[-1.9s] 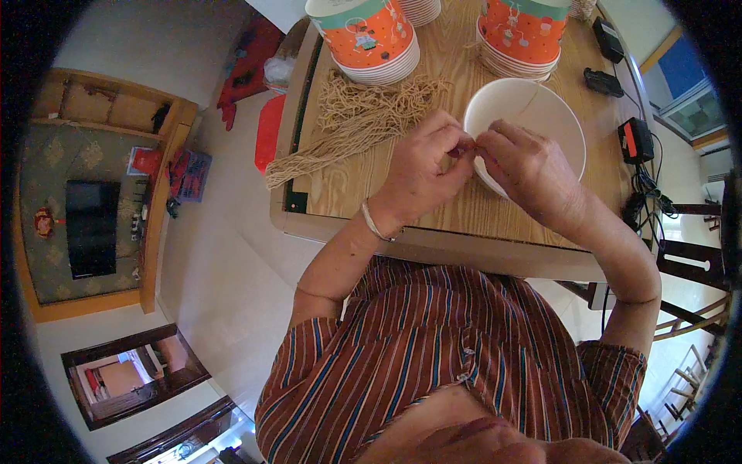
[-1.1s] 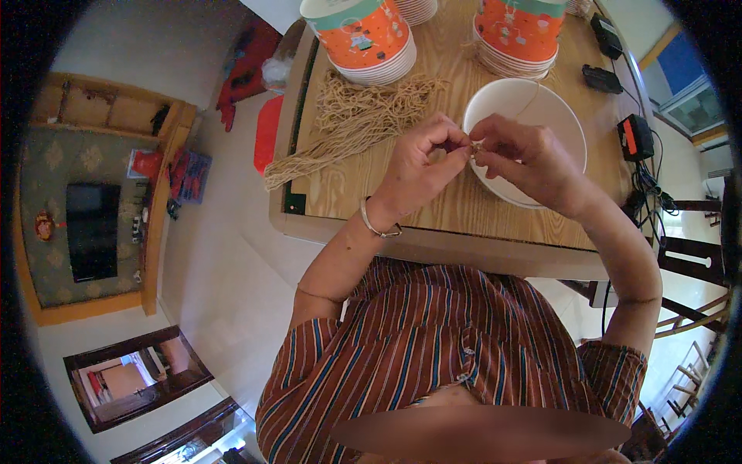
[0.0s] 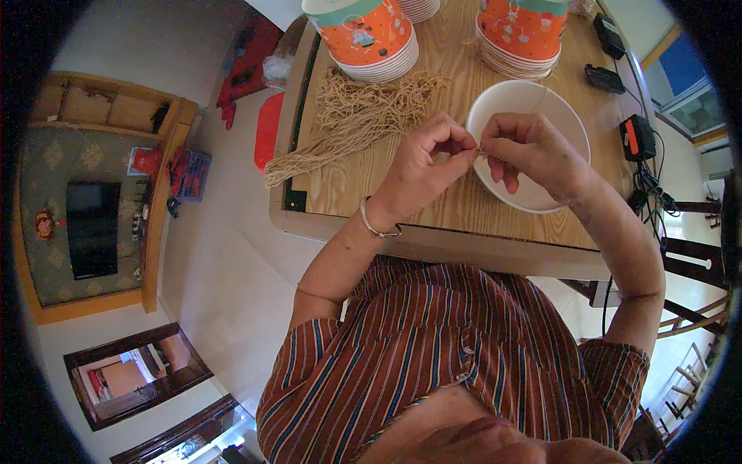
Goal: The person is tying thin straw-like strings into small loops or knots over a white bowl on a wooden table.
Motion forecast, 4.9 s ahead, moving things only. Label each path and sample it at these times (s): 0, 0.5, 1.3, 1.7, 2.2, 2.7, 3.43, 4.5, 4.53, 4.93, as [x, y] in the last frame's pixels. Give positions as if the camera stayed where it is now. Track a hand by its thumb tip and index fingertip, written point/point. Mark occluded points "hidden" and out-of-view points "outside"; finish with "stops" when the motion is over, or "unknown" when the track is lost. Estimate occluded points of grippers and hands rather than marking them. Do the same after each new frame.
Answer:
right hand: [483, 146]/[487, 158] [484, 156]/[482, 167] [479, 161]/[485, 163] [485, 155]/[489, 162] [491, 153]/[490, 158] [490, 136]/[496, 159] [489, 147]/[494, 163] [485, 150]/[492, 166] [485, 151]/[491, 166] [486, 156]/[489, 164]

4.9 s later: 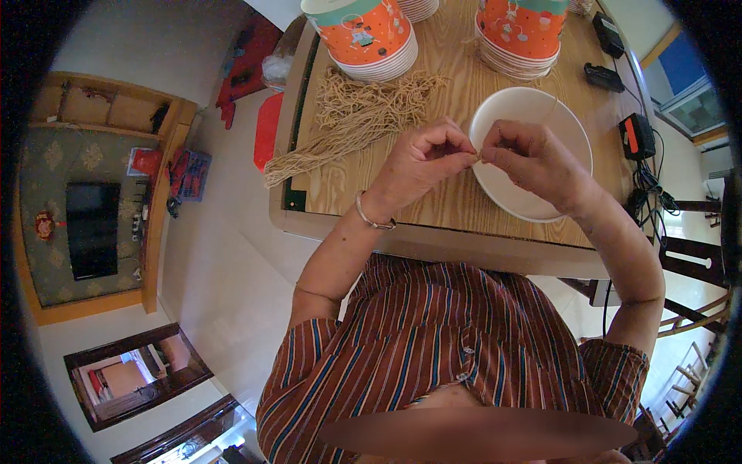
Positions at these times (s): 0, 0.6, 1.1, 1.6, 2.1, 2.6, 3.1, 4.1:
thin tan string: [480, 157] [474, 161] [470, 157] [467, 151] [474, 149] [467, 157] [470, 154] [493, 133]
left hand: [470, 161]/[468, 156] [455, 166]/[454, 160] [455, 166]/[455, 159] [461, 162]/[463, 151] [463, 167]/[461, 156] [461, 172]/[459, 154] [458, 166]/[457, 158] [444, 158]/[463, 151]
right hand: [484, 155]/[487, 163] [492, 160]/[495, 158] [479, 154]/[483, 152] [476, 151]/[485, 150] [478, 143]/[469, 112] [472, 147]/[459, 118] [478, 147]/[461, 119] [516, 131]/[509, 115]

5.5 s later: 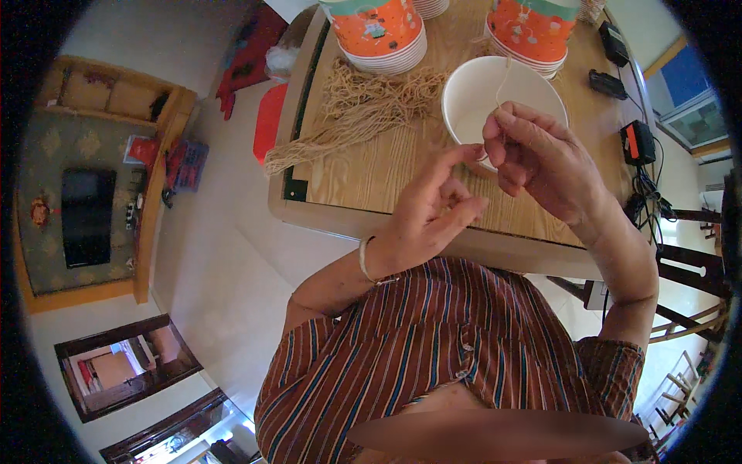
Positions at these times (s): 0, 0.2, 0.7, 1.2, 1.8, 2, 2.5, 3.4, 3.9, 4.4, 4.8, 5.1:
white paper bowl: [504, 116] [500, 129] [503, 130] [504, 129] [504, 126] [506, 127] [506, 126] [508, 129] [513, 134] [501, 138] [504, 168] [511, 167]
thin tan string: [499, 102] [491, 153] [435, 153] [476, 131] [475, 122] [471, 128] [469, 127] [479, 124] [474, 135] [498, 111] [538, 123] [521, 137]
left hand: [471, 193]/[475, 160] [473, 195]/[483, 174] [399, 165]/[411, 150] [463, 142]/[469, 129] [428, 112]/[438, 115] [433, 104]/[447, 127] [456, 121]/[456, 137] [457, 126]/[457, 122] [455, 139]/[463, 131] [437, 143]/[428, 113] [446, 128]/[448, 106] [456, 129]/[460, 107]
right hand: [509, 110]/[495, 137] [515, 98]/[498, 122] [533, 99]/[529, 100] [476, 143]/[466, 101] [481, 137]/[486, 138] [478, 140]/[484, 140] [478, 140]/[482, 138] [491, 141]/[492, 123] [493, 146]/[485, 130] [493, 160]/[493, 157] [498, 179]/[496, 176] [487, 188]/[486, 187]

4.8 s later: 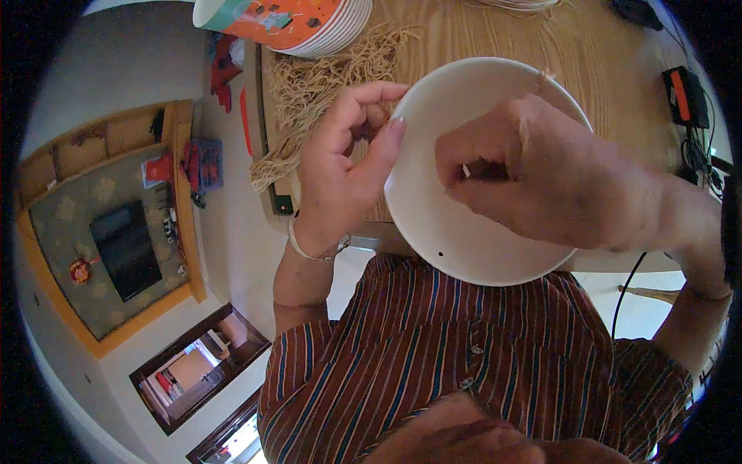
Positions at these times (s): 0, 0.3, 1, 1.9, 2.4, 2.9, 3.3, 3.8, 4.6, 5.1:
white paper bowl: [490, 169] [501, 166] [508, 181] [508, 177] [509, 177] [508, 176] [505, 173] [496, 177] [493, 153] [498, 156]
thin tan string: [538, 89] [513, 116] [574, 165] [562, 161] [554, 162] [549, 160] [435, 190] [413, 175] [428, 152] [482, 203]
left hand: [401, 124]/[396, 91] [414, 122]/[413, 88] [442, 80]/[455, 60] [408, 215]/[404, 188] [412, 214]/[408, 192] [410, 206]/[409, 197] [362, 195]/[358, 189] [389, 171]/[386, 163] [420, 147]/[428, 134] [418, 208]/[427, 201]
right hand: [479, 193]/[477, 187] [466, 206]/[466, 202] [464, 212]/[462, 208] [451, 211]/[446, 206] [440, 209]/[436, 205] [436, 213]/[434, 209] [452, 201]/[455, 188] [438, 195]/[436, 173] [455, 194]/[441, 171] [431, 173]/[449, 190]

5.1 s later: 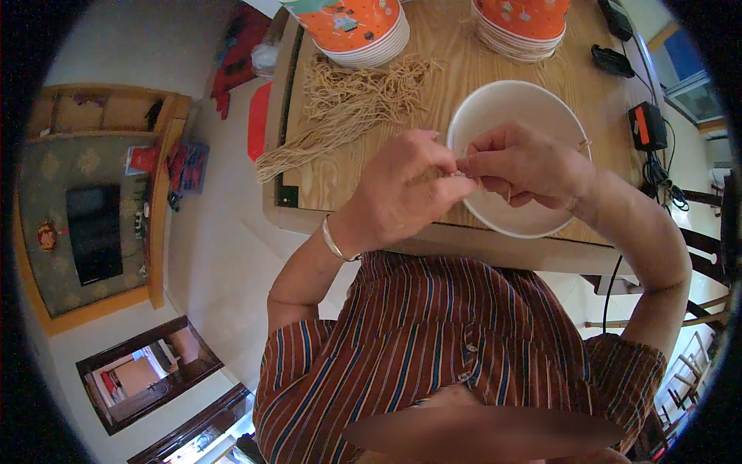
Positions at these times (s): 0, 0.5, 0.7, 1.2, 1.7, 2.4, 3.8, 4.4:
thin tan string: [506, 194] [500, 201] [500, 196] [498, 199] [501, 201] [503, 199] [446, 174] [446, 179]
left hand: [452, 196]/[467, 185] [461, 203]/[466, 192] [459, 207]/[462, 200] [444, 190]/[443, 179] [440, 178]/[441, 171] [443, 182]/[440, 173] [433, 178]/[430, 171] [436, 180]/[432, 173]
right hand: [465, 169]/[478, 184] [463, 170]/[471, 185] [463, 179]/[466, 183] [464, 179]/[464, 178] [461, 179]/[462, 177] [458, 173]/[465, 177] [454, 175]/[455, 179] [455, 179]/[458, 181]

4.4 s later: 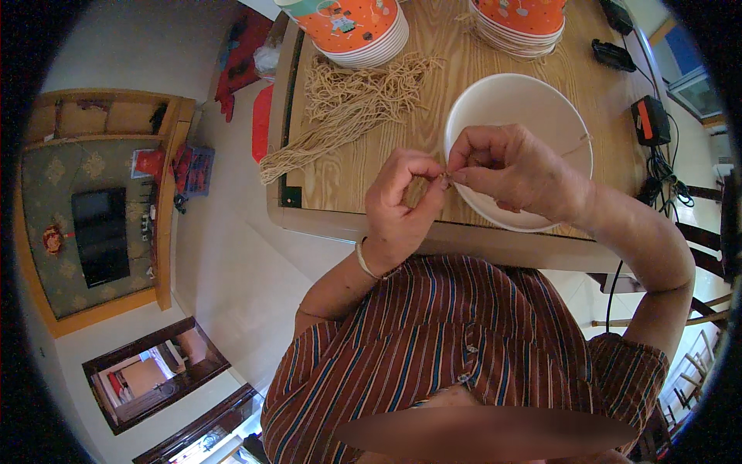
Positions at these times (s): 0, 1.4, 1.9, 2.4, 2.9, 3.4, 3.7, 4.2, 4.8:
thin tan string: [449, 177] [477, 174] [459, 167] [457, 170] [457, 167] [457, 165] [456, 168] stops
left hand: [438, 179]/[434, 172] [444, 174]/[438, 167] [445, 174]/[442, 168] [427, 173]/[433, 170] [434, 165]/[443, 186] [443, 178]/[440, 184] [449, 188]/[445, 188] [444, 184]/[441, 183] [443, 175]/[440, 166]
right hand: [457, 178]/[460, 180] [487, 188]/[480, 171] [464, 173]/[465, 174] [467, 173]/[470, 178] [464, 170]/[470, 175] [467, 169]/[469, 174] [465, 169]/[466, 172] [463, 178]/[464, 178] [467, 183]/[468, 181]

